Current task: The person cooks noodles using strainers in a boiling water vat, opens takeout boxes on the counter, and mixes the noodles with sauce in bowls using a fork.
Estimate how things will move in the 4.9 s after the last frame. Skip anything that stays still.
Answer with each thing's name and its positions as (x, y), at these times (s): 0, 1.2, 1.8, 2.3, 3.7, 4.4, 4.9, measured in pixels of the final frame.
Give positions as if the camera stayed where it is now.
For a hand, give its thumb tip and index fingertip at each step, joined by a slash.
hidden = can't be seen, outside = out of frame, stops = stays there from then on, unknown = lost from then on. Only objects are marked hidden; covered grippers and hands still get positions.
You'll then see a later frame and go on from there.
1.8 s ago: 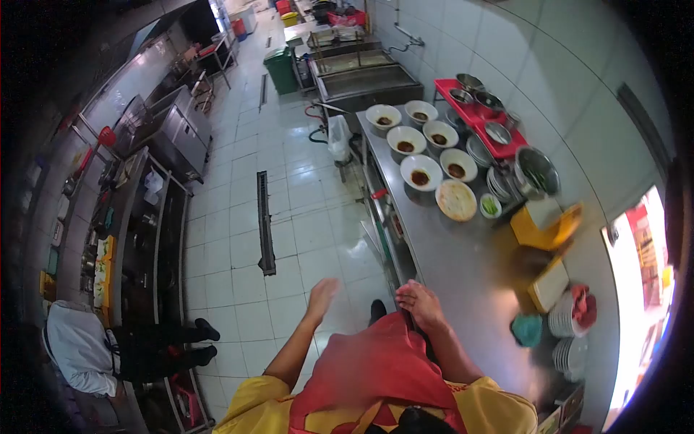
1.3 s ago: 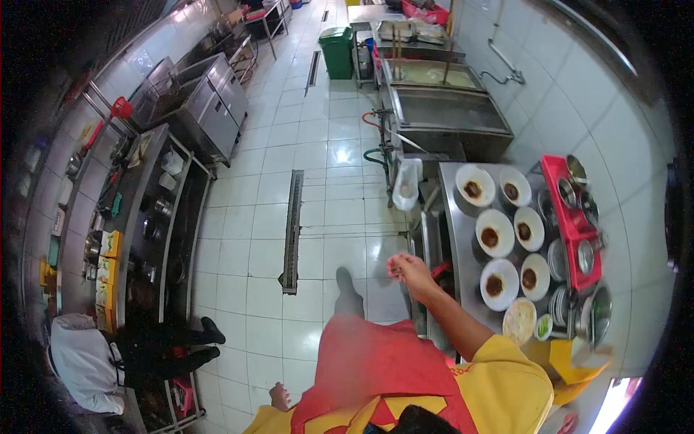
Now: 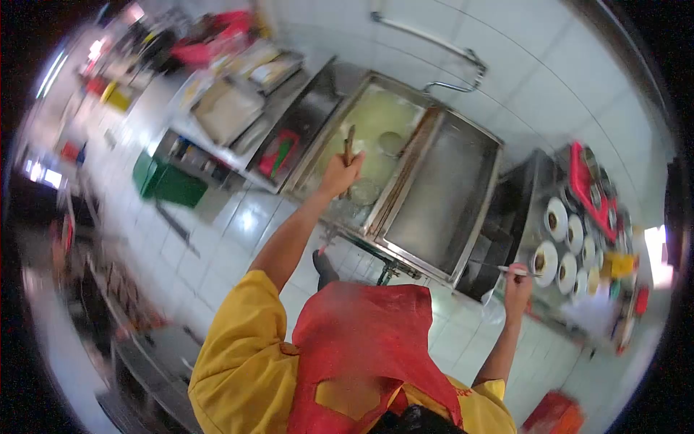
noodle strainer with dark wooden handle: (340, 187) (302, 193) (300, 198) (300, 197) (295, 193) stops
noodle strainer with light wooden handle: (363, 192) (329, 210) (328, 213) (327, 211) (321, 209) (315, 208) (318, 204)
long metal fork with white handle: (505, 268) (354, 266) (333, 235) (356, 231) (371, 240) (377, 237) (376, 222)
left hand: (364, 151)/(357, 171) (316, 257)/(296, 251) (317, 266)/(298, 258) (317, 270)/(299, 260) (322, 256)/(302, 252) (321, 255)/(300, 251) (320, 262)/(301, 254)
right hand: (512, 265)/(511, 267) (355, 265)/(356, 257) (328, 227)/(331, 219) (345, 227)/(341, 221) (390, 259)/(381, 250) (396, 246)/(387, 238) (408, 250)/(397, 242)

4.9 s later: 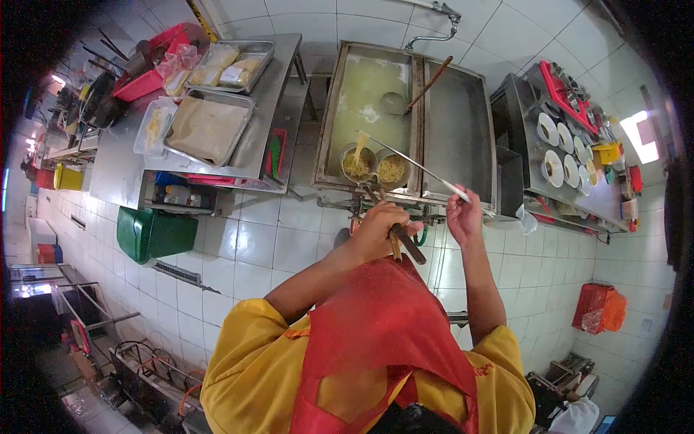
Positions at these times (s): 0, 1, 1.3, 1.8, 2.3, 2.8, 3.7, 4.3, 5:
long metal fork with white handle: (428, 173) (454, 189) (446, 200) (428, 235) (432, 233) (434, 230) (433, 227) (436, 228) (432, 233)
left hand: (416, 226)/(397, 227) (419, 228)/(395, 230) (419, 227)/(396, 228) (421, 222)/(401, 224) (420, 223)/(397, 226) (408, 214)/(386, 219) stops
right hand: (469, 187)/(456, 183) (473, 185)/(458, 185) (474, 198)/(458, 199) (447, 241)/(434, 234) (454, 239)/(441, 234) (453, 233)/(438, 227) (451, 229)/(435, 225) (460, 233)/(444, 230) (451, 235)/(437, 230)

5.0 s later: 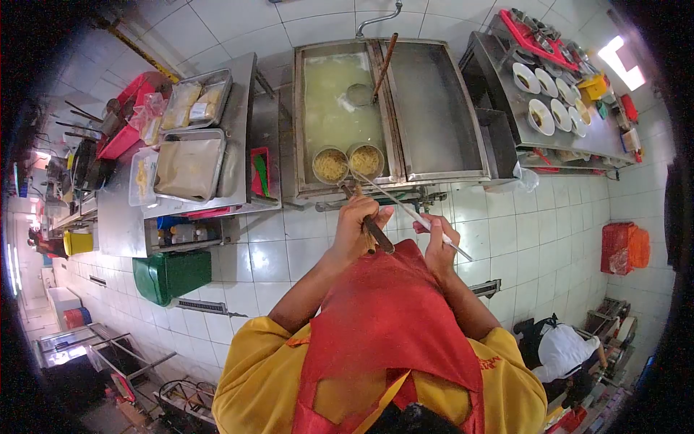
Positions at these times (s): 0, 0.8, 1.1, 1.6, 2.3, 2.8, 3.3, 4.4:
noodle strainer with dark wooden handle: (331, 166) (325, 167) (324, 166) (323, 166) (320, 167) (326, 167) (327, 168) (352, 178)
noodle strainer with light wooden handle: (365, 162) (360, 163) (359, 162) (357, 161) (354, 161) (360, 163) (361, 163) (393, 173)
long metal fork with white handle: (418, 218) (417, 193) (419, 193) (426, 181) (434, 178) (412, 196) (457, 176) (486, 164)
left hand: (390, 207)/(366, 217) (381, 196)/(359, 209) (367, 185)/(348, 202) (368, 191)/(360, 205) (373, 192)/(354, 209) (387, 208)/(365, 218) (386, 212)/(365, 220) (411, 239)/(402, 241)
right hand: (437, 216)/(423, 213) (443, 200)/(432, 199) (446, 201)/(436, 200) (458, 190)/(446, 189) (463, 178)/(450, 179) (408, 185)/(407, 184) (469, 169)/(458, 170) (386, 205)/(378, 223)

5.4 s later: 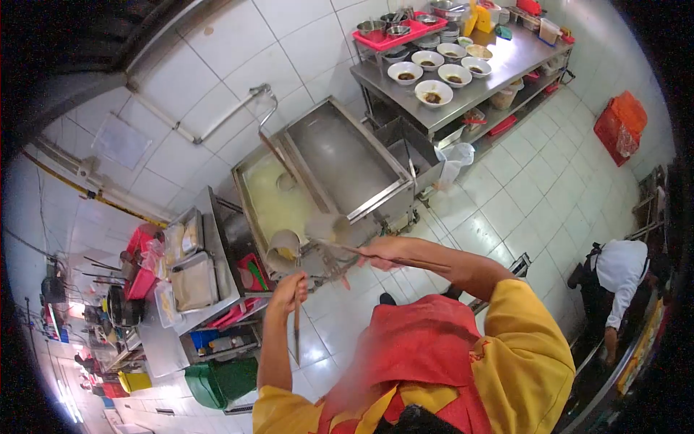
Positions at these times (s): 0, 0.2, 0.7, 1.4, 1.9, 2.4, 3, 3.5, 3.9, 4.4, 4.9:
noodle strainer with dark wooden handle: (329, 230) (420, 236) (556, 313) (553, 197) (524, 103) (407, 40) (390, 52) (379, 13) (367, 25) (254, 262) (165, 284)
noodle strainer with light wooden handle: (285, 252) (338, 231) (471, 87) (436, 64) (397, 34) (385, 89) (479, 186) (467, 254) (450, 351) (323, 357) (221, 376)
left hand: (300, 269)/(303, 273) (326, 257)/(330, 263) (464, 122)/(456, 130) (456, 101)/(448, 109) (426, 80)/(419, 85) (433, 121)/(435, 128) (503, 178)/(509, 182) (498, 240)/(502, 241) (488, 326)/(494, 329) (368, 358)/(378, 358) (254, 377)/(265, 379)
right hand: (361, 248)/(364, 264) (470, 243)/(464, 258) (545, 317)/(543, 318) (558, 275)/(557, 279) (560, 131)/(563, 137) (458, 54)/(463, 60) (437, 58)/(438, 59) (433, 38)/(435, 42) (418, 67)/(425, 78) (348, 241)/(355, 242) (229, 273)/(236, 275)

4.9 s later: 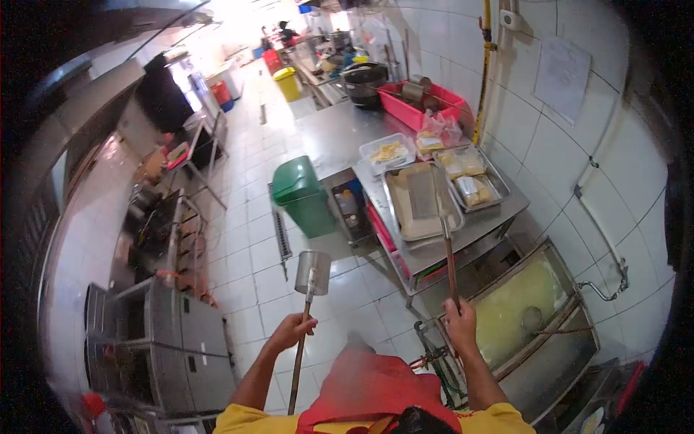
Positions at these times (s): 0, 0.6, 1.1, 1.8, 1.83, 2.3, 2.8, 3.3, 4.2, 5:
noodle strainer with dark wooden handle: (429, 195) (412, 88) (408, 84) (416, 107) (416, 107) (416, 107) (416, 107) hidden hidden hidden
noodle strainer with light wooden handle: (312, 273) (368, 103) (379, 85) (409, 83) (410, 84) (407, 89) (405, 92) hidden hidden hidden
left hand: (316, 317)/(314, 324) (363, 134)/(361, 143) (376, 109)/(375, 118) (429, 91)/(436, 104) (430, 92)/(436, 105) (422, 90)/(428, 98) (424, 138)/(427, 146) (379, 343)/(378, 342) (418, 363)/(413, 361) (405, 376)/(402, 373)
right hand: (449, 299)/(445, 305) (418, 126)/(418, 134) (411, 107)/(410, 110) (459, 121)/(483, 121) (459, 121)/(483, 121) unknown

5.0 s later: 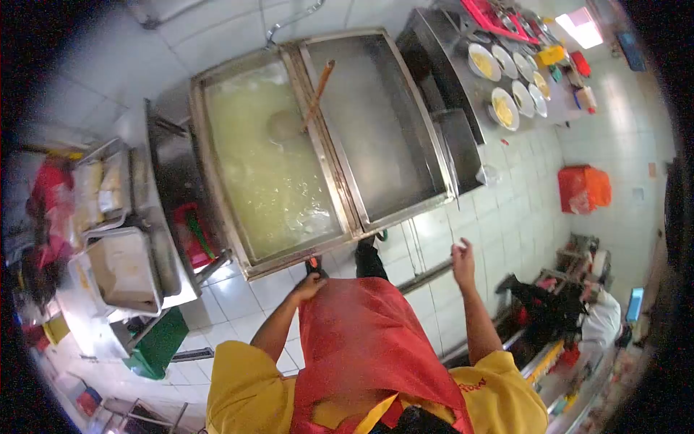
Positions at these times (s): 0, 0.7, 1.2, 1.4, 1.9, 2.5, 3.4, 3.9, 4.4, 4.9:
noodle strainer with reddish-brown wooden handle: (286, 126) (282, 131) (291, 189) (297, 206) (319, 227) (319, 229) (326, 235) (326, 231) (337, 237) (339, 236)
long metal fork with white handle: (448, 165) (478, 148) (511, 152) (431, 213) (361, 252) (370, 245) (444, 253) (510, 212) (522, 194) (525, 202)
left hand: (324, 277)/(322, 276) (318, 70)/(318, 94) (244, 235)/(270, 255) (269, 285)/(291, 295) (361, 329)/(347, 318) (385, 322)/(365, 325) (410, 331)/(399, 340) (400, 324)/(409, 329) (444, 315)/(448, 318) (445, 317)/(451, 315)
right hand: (454, 244)/(461, 238) (488, 147)/(483, 146) (533, 168)/(517, 161) (458, 217)/(438, 213) (357, 256)/(353, 252) (369, 253)/(368, 246) (445, 260)/(437, 253) (522, 217)/(513, 218) (539, 192)/(529, 191) (542, 203)/(533, 200)

